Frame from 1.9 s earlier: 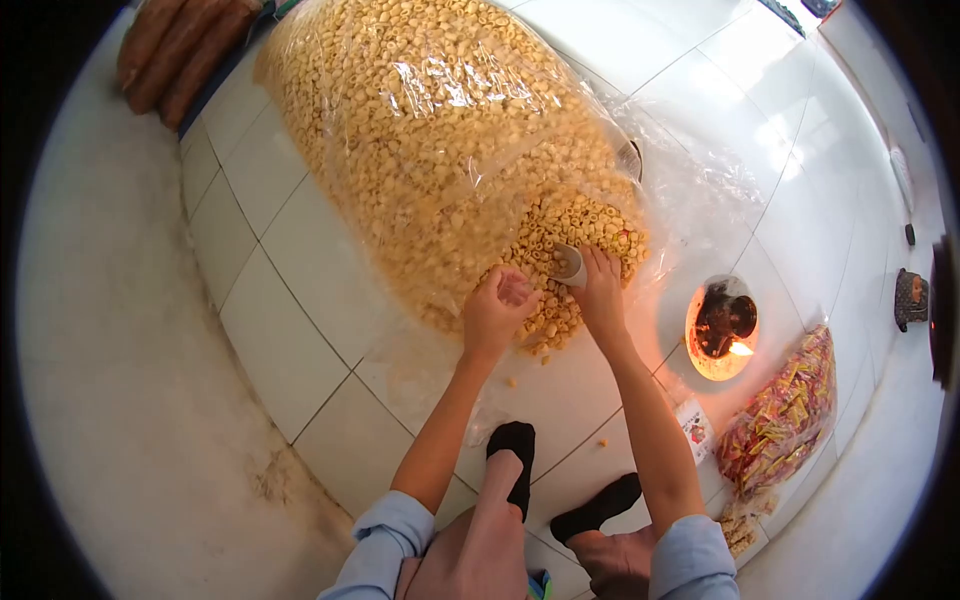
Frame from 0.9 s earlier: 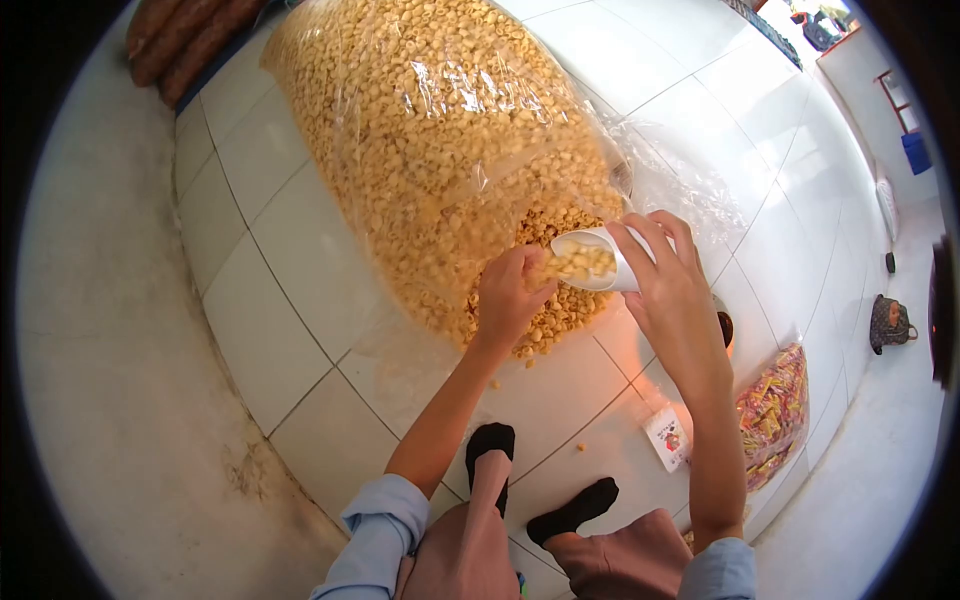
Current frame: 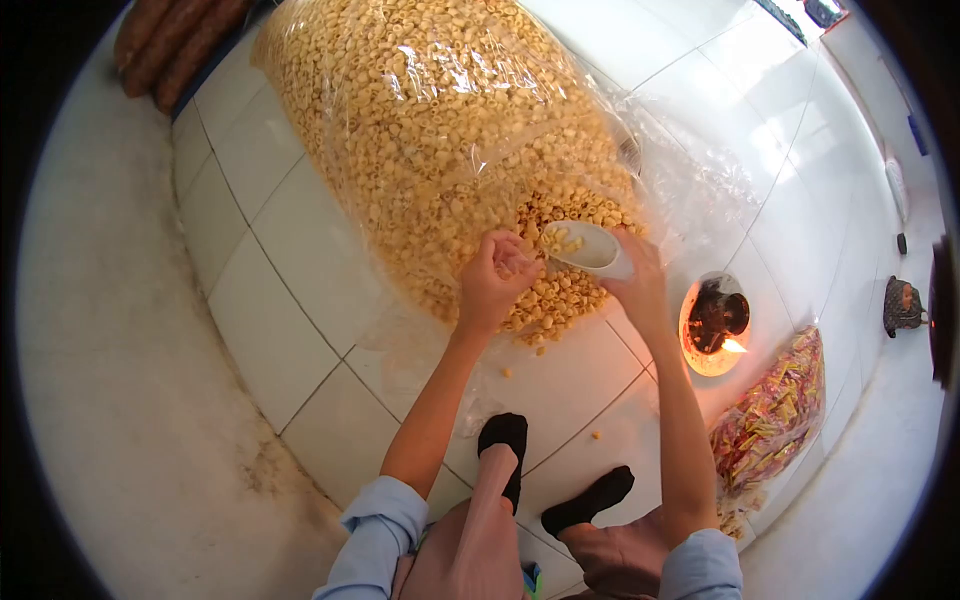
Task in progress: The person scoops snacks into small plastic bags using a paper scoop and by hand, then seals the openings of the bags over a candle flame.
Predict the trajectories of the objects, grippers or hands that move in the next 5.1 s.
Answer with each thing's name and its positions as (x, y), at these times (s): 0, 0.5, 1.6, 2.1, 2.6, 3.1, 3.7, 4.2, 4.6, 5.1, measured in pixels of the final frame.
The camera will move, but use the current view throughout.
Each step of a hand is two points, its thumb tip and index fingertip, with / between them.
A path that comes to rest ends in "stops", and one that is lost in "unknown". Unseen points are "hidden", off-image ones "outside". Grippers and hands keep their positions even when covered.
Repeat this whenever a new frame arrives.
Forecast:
white paper scoop: (586, 247) (594, 239) (564, 258) (612, 233) (616, 211) (582, 265) stops
small clear plastic bag: (518, 261) (535, 255) (512, 254) (546, 253) (537, 250) (527, 235) (545, 242) (546, 260) (545, 272) (606, 295)
left hand: (539, 265)/(517, 243) (553, 264)/(532, 240) (533, 253)/(512, 228) (564, 266)/(543, 233) (555, 261)/(530, 231) (553, 247)/(528, 216) (546, 239)/(545, 215) (544, 247)/(539, 249) (536, 244)/(536, 253) (603, 246)/(597, 258)
right hand: (603, 284)/(613, 235) (646, 265)/(623, 208) (572, 282)/(579, 242) (661, 263)/(643, 207) (657, 243)/(646, 189) (545, 279)/(573, 231) (559, 263)/(564, 233) (561, 253)/(553, 259) (563, 248)/(554, 257) (642, 263)/(631, 259)

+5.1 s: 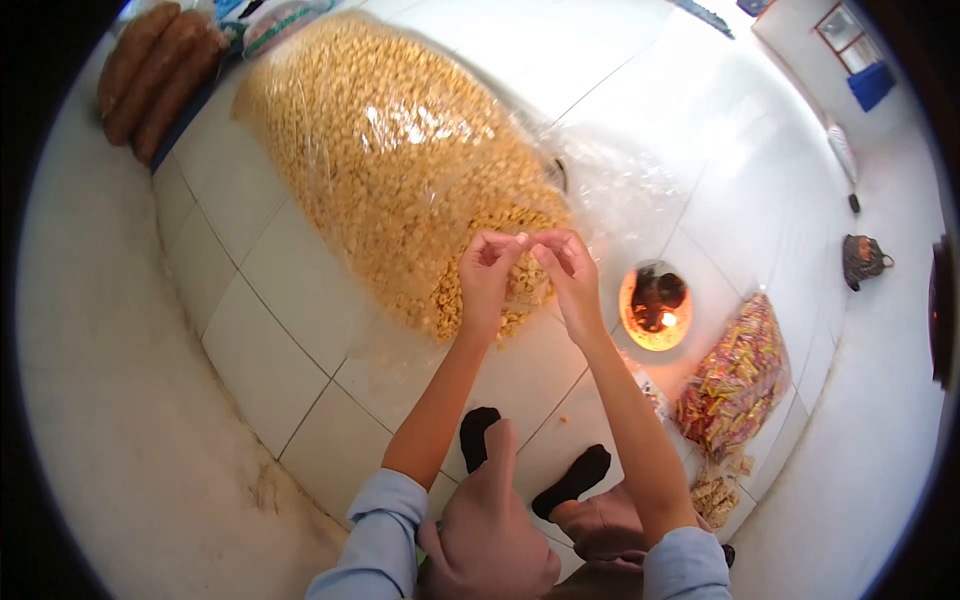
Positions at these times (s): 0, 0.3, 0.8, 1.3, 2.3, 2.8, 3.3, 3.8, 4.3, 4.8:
small clear plastic bag: (525, 270) (824, 344) (867, 504) (730, 435) (716, 421) (737, 433) (749, 443) (830, 483) (824, 449) (830, 456)
red and yellow seasoning sachet: hidden hidden hidden hidden (768, 431) (763, 432) (769, 441) (866, 475) (850, 424) hidden
left hand: (518, 237)/(515, 247) (831, 348)/(835, 257) (849, 518)/(871, 470) (731, 453)/(738, 437) (713, 436)/(718, 415) (718, 442)/(730, 423) (738, 460)/(746, 438) (835, 484)/(843, 441) (835, 453)/(842, 414) (858, 423)/(856, 413)
right hand: (545, 241)/(539, 242) (871, 314)/(863, 312) unknown

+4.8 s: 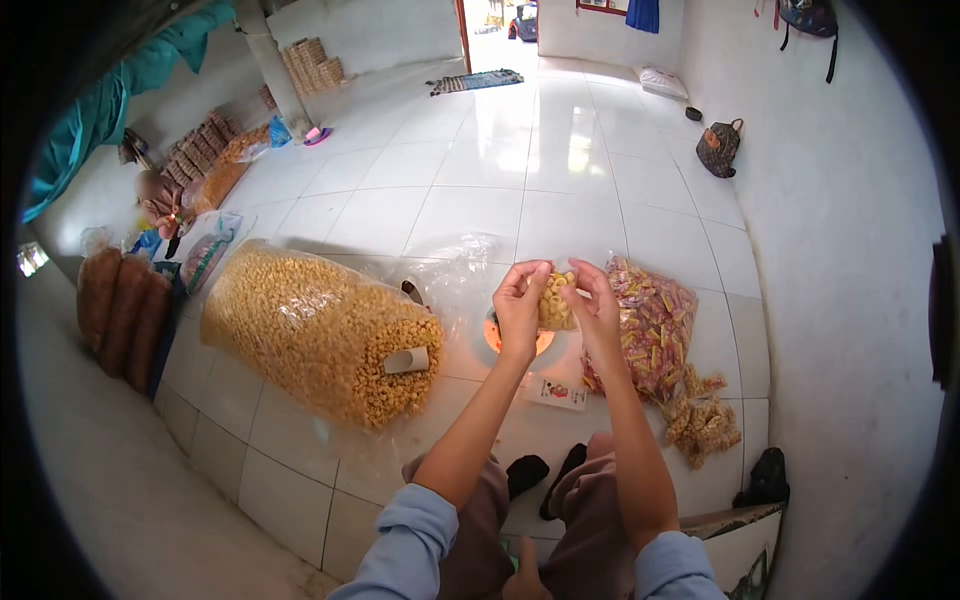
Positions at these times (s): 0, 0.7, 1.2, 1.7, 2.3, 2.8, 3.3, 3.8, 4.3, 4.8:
small clear plastic bag: (555, 301) (559, 311) (564, 310) (563, 308) (559, 318) (568, 309) (556, 311) (538, 311) (549, 308) (550, 311)
left hand: (543, 267)/(547, 264) (542, 270)/(543, 274) (533, 270)/(522, 272) (544, 281)/(531, 275) (558, 279)/(530, 252) (549, 277)/(531, 266) (536, 280)/(535, 269) (534, 280)/(534, 271) stops
right hand: (567, 282)/(570, 268) (584, 276)/(582, 277) (587, 277)/(590, 269) (589, 279)/(591, 273) (586, 281)/(586, 276) (591, 279)/(592, 274) (585, 287)/(587, 274) (572, 285)/(590, 264) (579, 286)/(580, 276) (582, 286)/(584, 283)

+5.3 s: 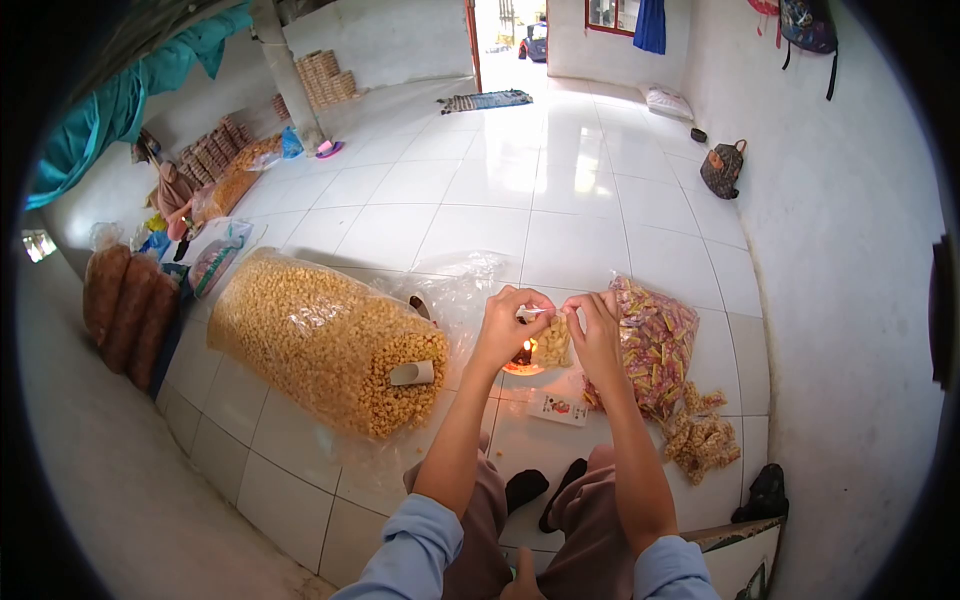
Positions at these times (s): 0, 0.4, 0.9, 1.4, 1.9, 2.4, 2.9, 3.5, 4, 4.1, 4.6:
small clear plastic bag: (550, 337) (523, 353) (519, 365) (530, 397) (530, 383) (532, 380) (534, 376) (534, 370) (536, 368) (537, 368) (544, 382)
left hand: (549, 314)/(548, 305) (505, 321)/(503, 316) (501, 337)/(500, 337) (516, 379)/(515, 382) (512, 367)/(513, 371) (512, 367)/(511, 370) (513, 365)/(511, 367) (513, 358)/(512, 362) (516, 355)/(516, 357) (517, 355)/(516, 357) (530, 364)/(528, 369)
right hand: (568, 311)/(571, 309) (533, 316)/(537, 310) (527, 330)/(524, 332) (534, 374)/(533, 378) (529, 358)/(530, 362) (530, 360)/(531, 363) (532, 356)/(531, 359) (533, 350)/(532, 353) (536, 347)/(537, 349) (538, 346)/(537, 348) (538, 358)/(539, 363)

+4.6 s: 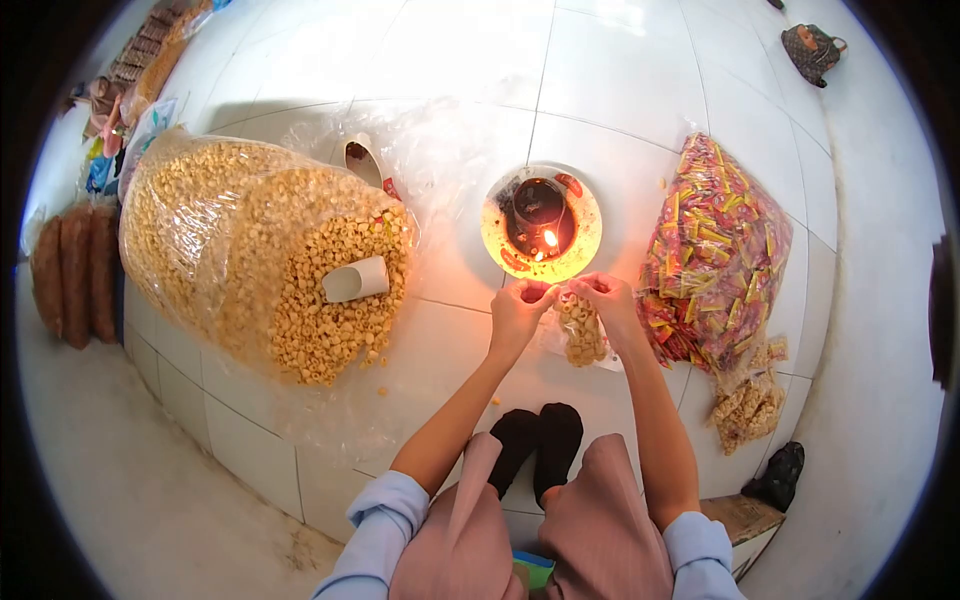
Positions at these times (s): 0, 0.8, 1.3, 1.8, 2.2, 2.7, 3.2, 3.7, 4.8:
small clear plastic bag: (579, 325) (571, 330) (566, 309) (567, 301) (566, 292) (563, 283) (579, 287) (638, 359) (773, 588)
left hand: (556, 288)/(551, 291) (553, 291)/(548, 293) (545, 272)/(547, 274) (536, 267)/(539, 265) (531, 261)/(534, 258) (526, 254)/(533, 253) (547, 256)/(550, 257) (571, 323)/(566, 318) (812, 587)/(821, 575)
right hand: (573, 279)/(573, 284) (589, 291)/(581, 293) (581, 271)/(579, 270) (583, 261)/(580, 262) (583, 253)/(580, 253) (577, 244)/(575, 246) (598, 248)/(595, 249) (663, 316)/(664, 312) (863, 529)/(863, 510)

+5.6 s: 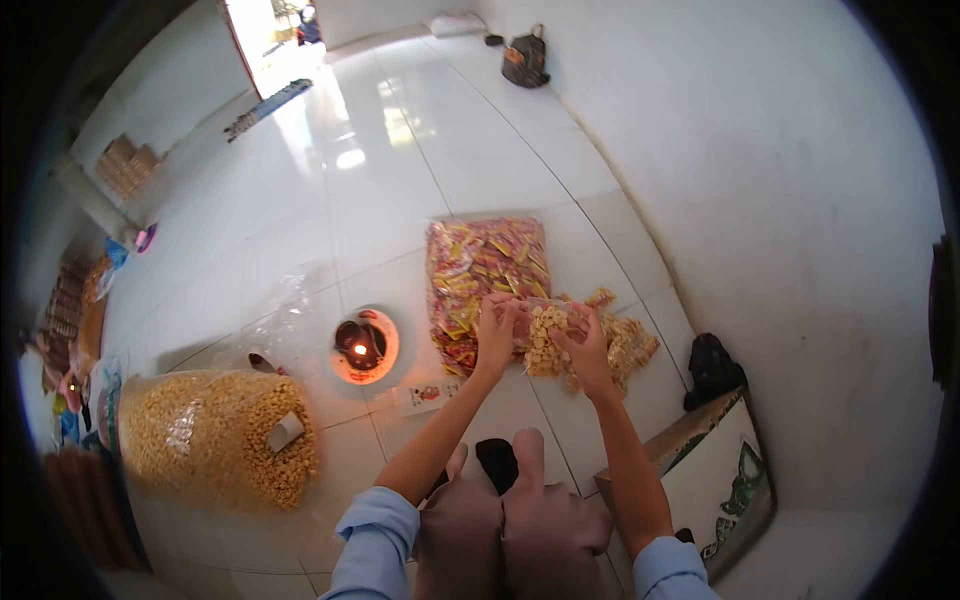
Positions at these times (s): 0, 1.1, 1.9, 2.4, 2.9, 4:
small clear plastic bag: hidden hidden (390, 405) (399, 401) (327, 418) (250, 371)
left hand: (520, 305)/(510, 300) (453, 396)/(458, 392) (372, 415)/(369, 406) (391, 404)/(390, 404) (301, 414)/(315, 416) (228, 395)/(229, 392)
right hand: (552, 331)/(569, 305) (536, 388)/(537, 391) (411, 404)/(416, 402) (406, 409)/(412, 401) (366, 397)/(378, 391) (283, 349)/(293, 340)

